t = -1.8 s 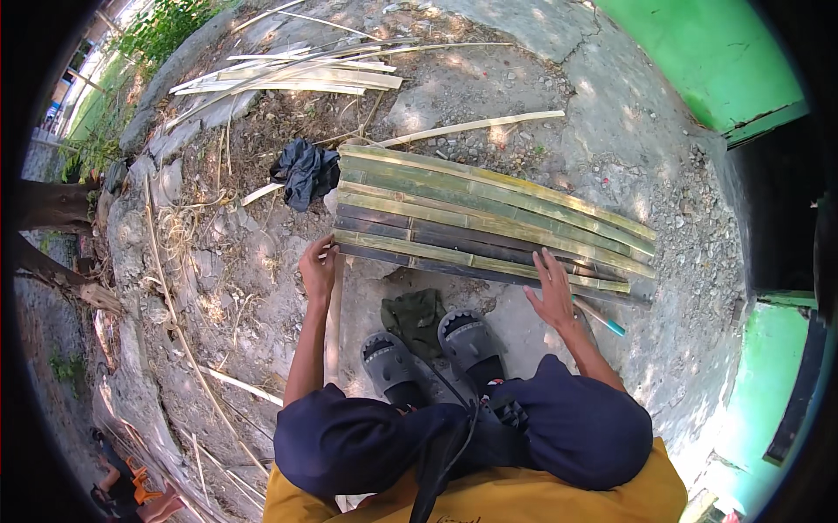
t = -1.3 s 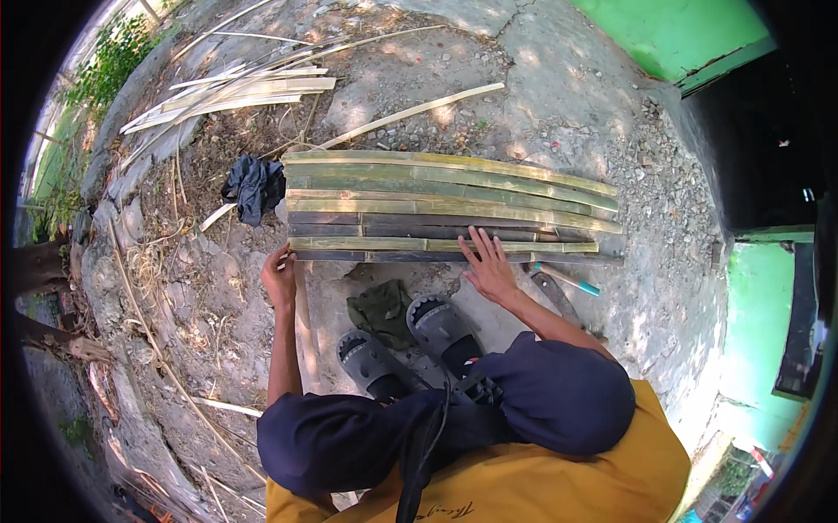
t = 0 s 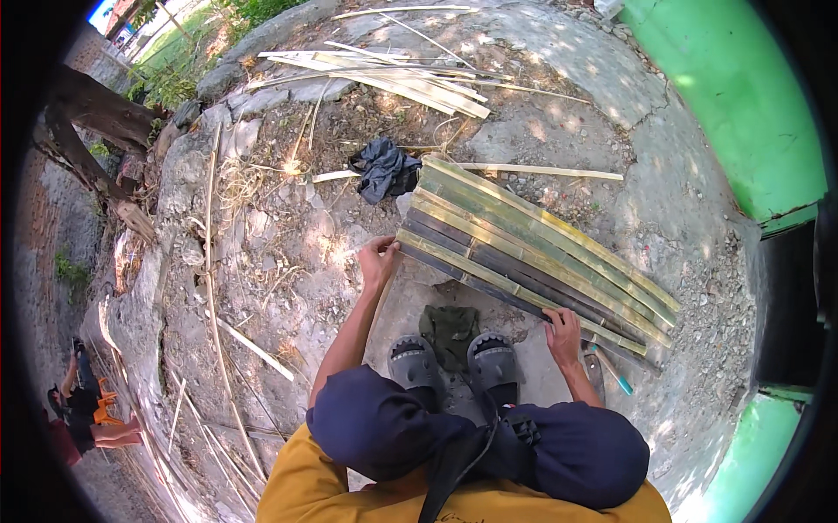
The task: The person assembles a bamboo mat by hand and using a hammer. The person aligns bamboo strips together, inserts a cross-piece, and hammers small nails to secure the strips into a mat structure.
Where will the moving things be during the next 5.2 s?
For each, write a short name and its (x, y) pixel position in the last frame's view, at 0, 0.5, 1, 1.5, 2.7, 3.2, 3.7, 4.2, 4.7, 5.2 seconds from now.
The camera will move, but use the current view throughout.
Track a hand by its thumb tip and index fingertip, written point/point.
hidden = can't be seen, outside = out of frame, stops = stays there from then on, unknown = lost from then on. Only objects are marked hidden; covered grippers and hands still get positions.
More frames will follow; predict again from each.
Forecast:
small metal nail: hidden hidden hidden hidden hidden (468, 197) (457, 250) (459, 234) (415, 231) (413, 232)
left hand: (396, 241)/(393, 233) (405, 244)/(396, 230) (470, 250)/(465, 213) (471, 251)/(466, 214) (473, 252)/(468, 214) (436, 235)/(431, 221) (406, 246)/(405, 246) (408, 233)/(402, 231) stops
right hand: (546, 323)/(546, 308) (587, 265)/(579, 253) (457, 176)/(448, 173) (381, 171)/(378, 175) (400, 157)/(402, 153) (469, 183)/(469, 188) (463, 237)/(462, 240) (464, 222)/(464, 224) (420, 227)/(423, 227) (417, 229)/(420, 227)

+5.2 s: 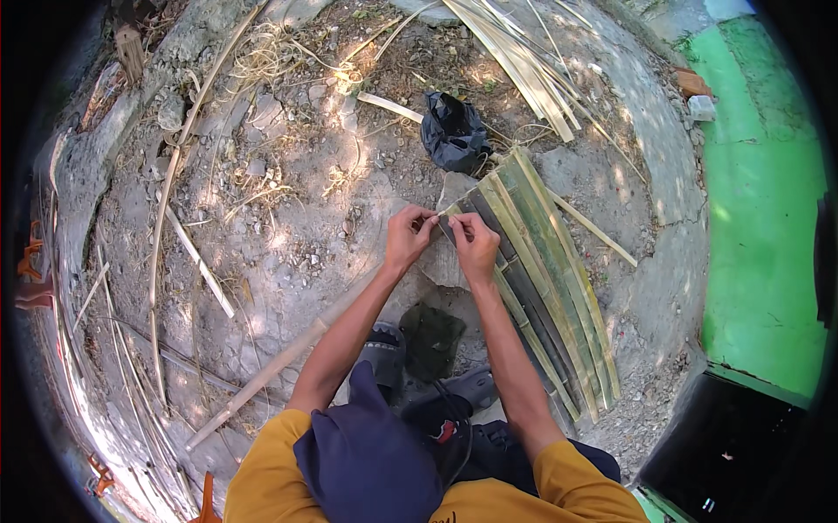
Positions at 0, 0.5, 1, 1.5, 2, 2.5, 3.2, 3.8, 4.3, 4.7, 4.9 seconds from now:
hammer with teal-tipped wooden handle: hidden hidden hidden hidden hidden hidden (555, 417) (555, 417) (542, 417) (566, 430) (592, 402)
right hand: (454, 216)/(456, 216) (453, 218)/(457, 219) (450, 221)/(455, 218) (453, 220)/(456, 217) (453, 219)/(456, 215) (452, 219)/(455, 216) (446, 218)/(448, 217) (584, 285)/(582, 272) (537, 417)/(545, 409) (559, 424)/(562, 421) (580, 403)/(576, 410)

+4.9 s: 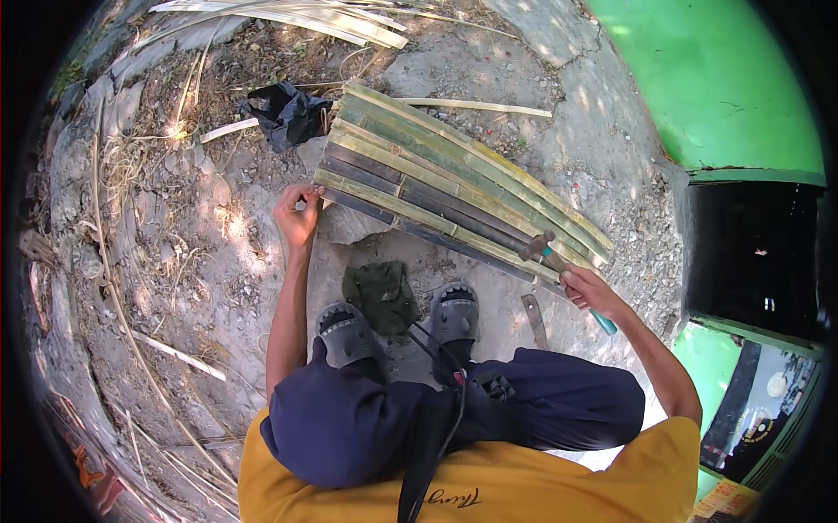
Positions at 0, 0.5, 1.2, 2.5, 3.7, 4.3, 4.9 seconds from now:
hammer with teal-tipped wooden handle: (567, 273) (412, 211) (399, 207) (353, 210) stops
right hand: (565, 278)/(566, 286) (417, 232)/(428, 206) (402, 215)/(410, 212) (361, 218)/(363, 209) (357, 218)/(358, 203) (357, 212)/(359, 205) (359, 218)/(364, 211)

